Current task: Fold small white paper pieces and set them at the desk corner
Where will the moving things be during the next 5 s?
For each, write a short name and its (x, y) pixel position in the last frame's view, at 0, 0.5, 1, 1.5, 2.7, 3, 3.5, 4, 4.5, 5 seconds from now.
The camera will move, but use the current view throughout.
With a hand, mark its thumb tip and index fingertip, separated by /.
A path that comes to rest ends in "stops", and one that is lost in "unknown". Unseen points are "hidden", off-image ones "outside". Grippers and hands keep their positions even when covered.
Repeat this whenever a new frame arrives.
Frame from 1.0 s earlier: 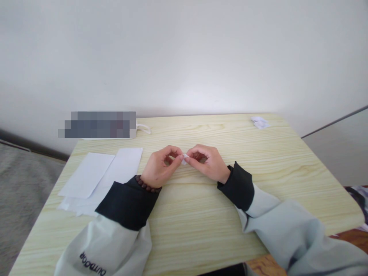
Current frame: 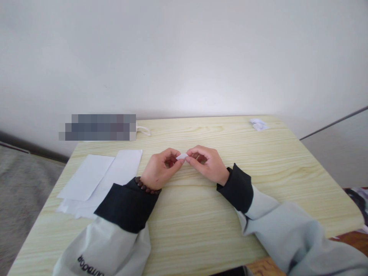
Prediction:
right hand: (187, 159)/(186, 158) (186, 160)/(186, 159) (187, 160)/(185, 161) (189, 157)/(188, 159) (193, 152)/(191, 151) (193, 155)/(188, 149) (188, 158)/(188, 154) (187, 159)/(187, 158) (187, 161)/(185, 160) (188, 159)/(182, 158)

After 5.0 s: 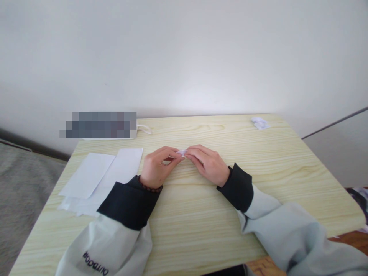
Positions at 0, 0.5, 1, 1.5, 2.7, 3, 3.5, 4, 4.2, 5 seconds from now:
left hand: (183, 158)/(182, 159) (185, 156)/(180, 154) (185, 157)/(180, 155) (186, 158)/(182, 157) (183, 158)/(185, 155) (183, 159)/(185, 158) (182, 159)/(185, 159) (183, 157)/(185, 156) (184, 157)/(185, 154) (182, 155)/(182, 148)
right hand: (189, 158)/(183, 157) (190, 158)/(184, 157) (188, 157)/(186, 154) (187, 158)/(185, 158) (190, 159)/(186, 158) (189, 160)/(186, 159) (189, 160)/(187, 161) (190, 157)/(187, 157) (191, 155)/(188, 156) (190, 156)/(186, 150)

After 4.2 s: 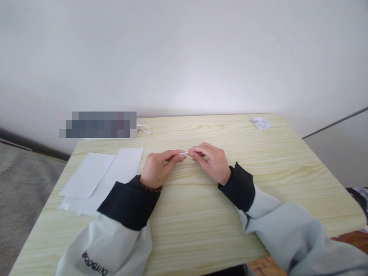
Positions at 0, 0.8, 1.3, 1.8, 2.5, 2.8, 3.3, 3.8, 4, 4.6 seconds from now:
left hand: (184, 157)/(185, 154) (183, 154)/(182, 147) (184, 157)/(185, 155) (184, 157)/(185, 155) (183, 159)/(183, 158) (183, 160)/(184, 161) (182, 156)/(181, 153) (181, 156)/(180, 152) (183, 158)/(181, 151) (183, 156)/(180, 154)

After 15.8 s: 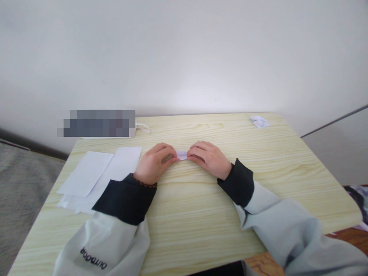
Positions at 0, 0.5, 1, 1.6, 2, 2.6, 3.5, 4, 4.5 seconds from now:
small folded white paper: (182, 155) (182, 156) (182, 154) (183, 153) (182, 154) (186, 150) (252, 135) (266, 133) (266, 134)
left hand: (179, 158)/(177, 157) (178, 156)/(177, 155) (177, 154)/(175, 152) (177, 153)/(174, 149) (178, 154)/(176, 151) (177, 151)/(177, 149) (184, 159)/(185, 152) stops
right hand: (188, 159)/(187, 158) (189, 157)/(186, 159) (189, 155)/(186, 153) (190, 153)/(190, 154) (190, 154)/(187, 154) (194, 149)/(192, 149) (260, 135)/(259, 134) (274, 133)/(272, 131) (263, 133)/(266, 129)

